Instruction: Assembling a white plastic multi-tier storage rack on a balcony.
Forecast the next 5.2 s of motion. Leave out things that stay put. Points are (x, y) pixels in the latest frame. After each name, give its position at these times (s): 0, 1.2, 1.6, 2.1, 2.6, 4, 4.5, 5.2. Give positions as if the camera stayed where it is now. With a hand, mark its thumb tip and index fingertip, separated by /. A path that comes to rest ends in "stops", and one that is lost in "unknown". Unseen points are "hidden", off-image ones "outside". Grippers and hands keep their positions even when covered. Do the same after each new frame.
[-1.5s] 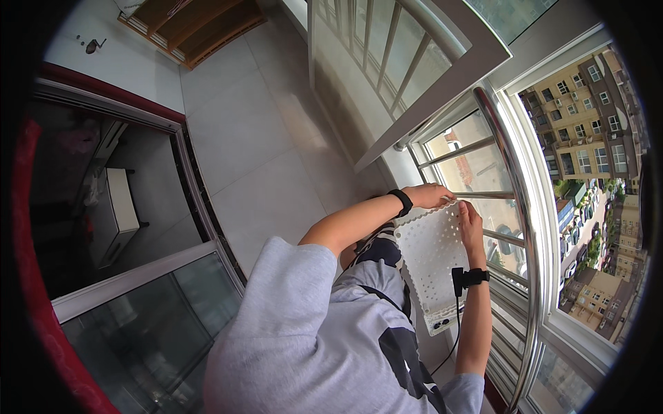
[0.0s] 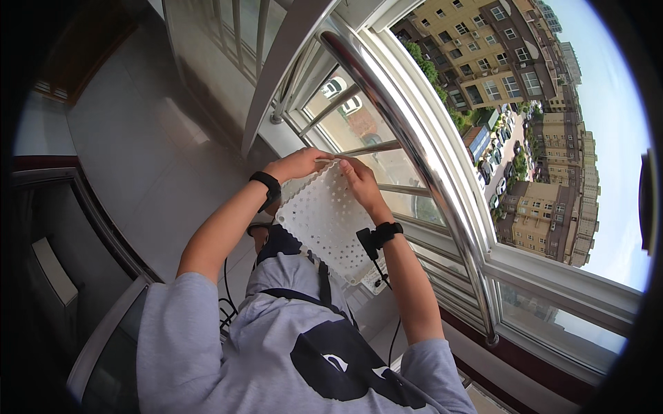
white perforated tiered rack: (325, 219) (340, 198) (353, 188) (354, 178) (346, 161) (350, 159) stops
left hand: (325, 164)/(333, 156) (332, 134)/(327, 131) (390, 150)/(387, 137) (410, 177)/(421, 168) (410, 158)/(411, 150) (411, 167)/(411, 164) (424, 172)/(411, 166) (417, 164)/(407, 159)
right hand: (342, 160)/(338, 159) (385, 194)/(386, 179) (399, 203)/(398, 198) (424, 181)/(403, 158) (397, 159)/(396, 142) (399, 155)/(394, 144) (397, 157)/(391, 147) (395, 159)/(390, 148)

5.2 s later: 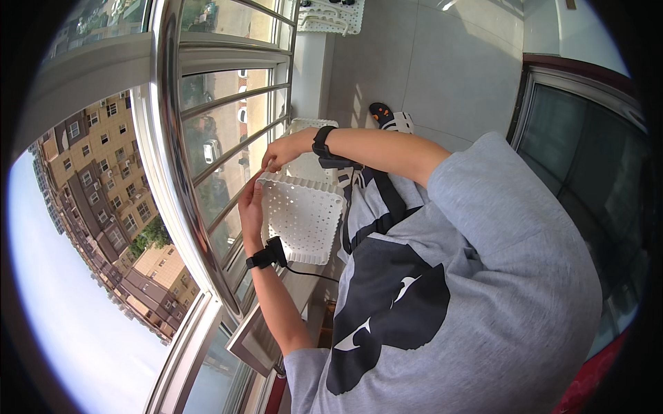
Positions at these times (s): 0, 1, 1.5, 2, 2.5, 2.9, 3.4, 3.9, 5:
white perforated tiered rack: (301, 217) (298, 215) (299, 213) (286, 212) (278, 209) (270, 207) (255, 202) (273, 205) (268, 195)
left hand: (259, 181)/(262, 172) (256, 179)/(258, 170) (254, 175)/(261, 166) (240, 175)/(249, 166) (234, 172)/(243, 162) (223, 170)/(226, 164) (284, 143)/(274, 135) (251, 160)/(231, 155) (247, 165)/(222, 156)
right hand: (271, 173)/(267, 171) (266, 170)/(264, 169) (264, 165)/(265, 161) (319, 193)/(318, 172) (302, 182)/(317, 175) (304, 177)/(301, 176) (297, 177)/(293, 174) (310, 179)/(305, 177) (345, 85)/(350, 89)

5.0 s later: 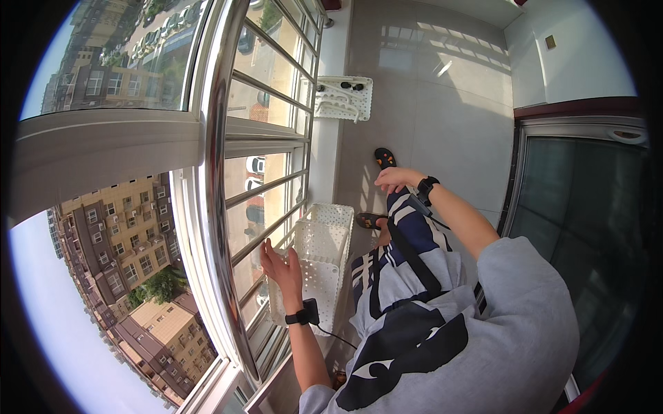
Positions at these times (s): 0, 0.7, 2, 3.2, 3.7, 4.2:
white perforated tiered rack: (313, 285) (319, 229) (320, 243) (321, 230) stops
left hand: (293, 257)/(268, 246) (278, 254)/(254, 270) (279, 278)/(254, 285) (292, 274)/(264, 263) stops
right hand: (376, 180)/(379, 182) (350, 106)/(350, 88) (346, 82)/(349, 73) (347, 79)/(353, 83) (350, 76)/(352, 81) (369, 52)/(370, 52)

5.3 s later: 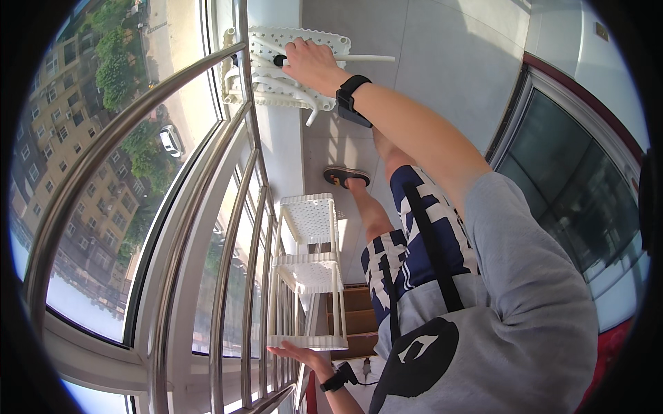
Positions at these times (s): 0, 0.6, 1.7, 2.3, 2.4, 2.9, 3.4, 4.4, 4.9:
white plastic rod: (337, 58) (335, 96) (348, 87) (302, 97) (302, 99) (274, 96) hidden hidden hidden
left hand: (299, 347)/(273, 342) (308, 347)/(279, 342) (306, 346)/(279, 342) (303, 349)/(280, 345) (303, 348)/(279, 345) (297, 348)/(275, 346) (304, 352)/(283, 340) (301, 349)/(293, 336) (302, 353)/(291, 339)
right hand: (295, 67)/(298, 58) (293, 101)/(301, 82) (307, 94)/(312, 82) (286, 100)/(278, 82) (286, 101)/(278, 83) (277, 102)/(274, 78) (281, 91)/(282, 83) (291, 91)/(293, 88) (304, 104)/(305, 100)

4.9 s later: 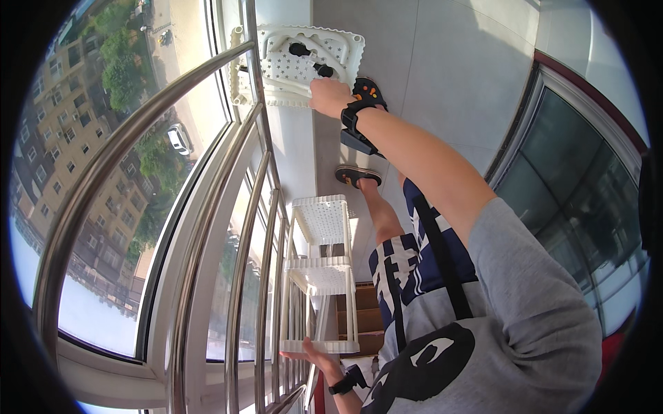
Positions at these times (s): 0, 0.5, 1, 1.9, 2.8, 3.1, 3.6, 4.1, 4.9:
white perforated tiered rack: (319, 277) (318, 275) (322, 277) (348, 354) (343, 393) stops
white plastic rod: hidden hidden hidden hidden (344, 395) (339, 398) (332, 381) (321, 375) (319, 373)
white plastic rod: hidden hidden hidden hidden (336, 375) (322, 390) (321, 370) (324, 363) (323, 364)
white plastic rod: hidden (360, 103) (378, 100) (313, 316) (322, 331) (327, 362) (362, 326) (362, 314) (343, 312)
left hand: (314, 353)/(303, 337) (308, 344)/(297, 334) (297, 314)/(275, 328) (329, 301)/(313, 292) (352, 322)/(351, 314) (335, 335)/(329, 331) (322, 321)/(319, 318) (317, 315)/(315, 307) (313, 313)/(315, 305)
right hand: (318, 101)/(318, 96) (310, 99)/(310, 96) (345, 105)/(346, 96) (362, 319)/(363, 305) (349, 328)/(354, 317) (326, 342)/(330, 330) (327, 327)/(317, 316) (329, 315)/(320, 306) (326, 314)/(319, 307)

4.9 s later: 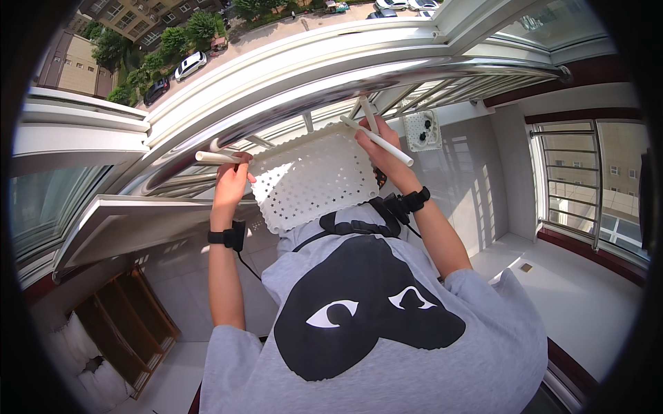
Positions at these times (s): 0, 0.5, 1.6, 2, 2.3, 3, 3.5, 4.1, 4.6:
white plastic rod: (222, 158) (222, 164) (226, 167) (246, 177) (248, 177) (186, 157) stops
white plastic rod: (370, 118) (369, 108) (339, 110) (387, 134) (390, 129) (349, 90) stops
white plastic rod: (380, 142) (389, 134) (368, 121) (389, 127) (391, 131) (441, 162) (449, 148) (409, 207) (395, 218)
white plastic rod: hidden hidden hidden hidden hidden (413, 194) (368, 179) (201, 261) (213, 271)
left hand: (246, 157)/(250, 159) (245, 159)/(251, 161) (248, 162)/(254, 165) (262, 171)/(267, 174) (264, 172)/(269, 174) (250, 178)/(244, 168) (344, 194)/(333, 181) (230, 233)/(227, 234) (233, 245)/(233, 233)
right hand: (360, 132)/(362, 124) (364, 124)/(370, 124) (345, 125)/(353, 124) (370, 142)/(370, 135) (370, 137)/(369, 131) (437, 142)/(427, 157) (430, 143)/(406, 163) (402, 199)/(401, 197) (380, 218)/(377, 211)

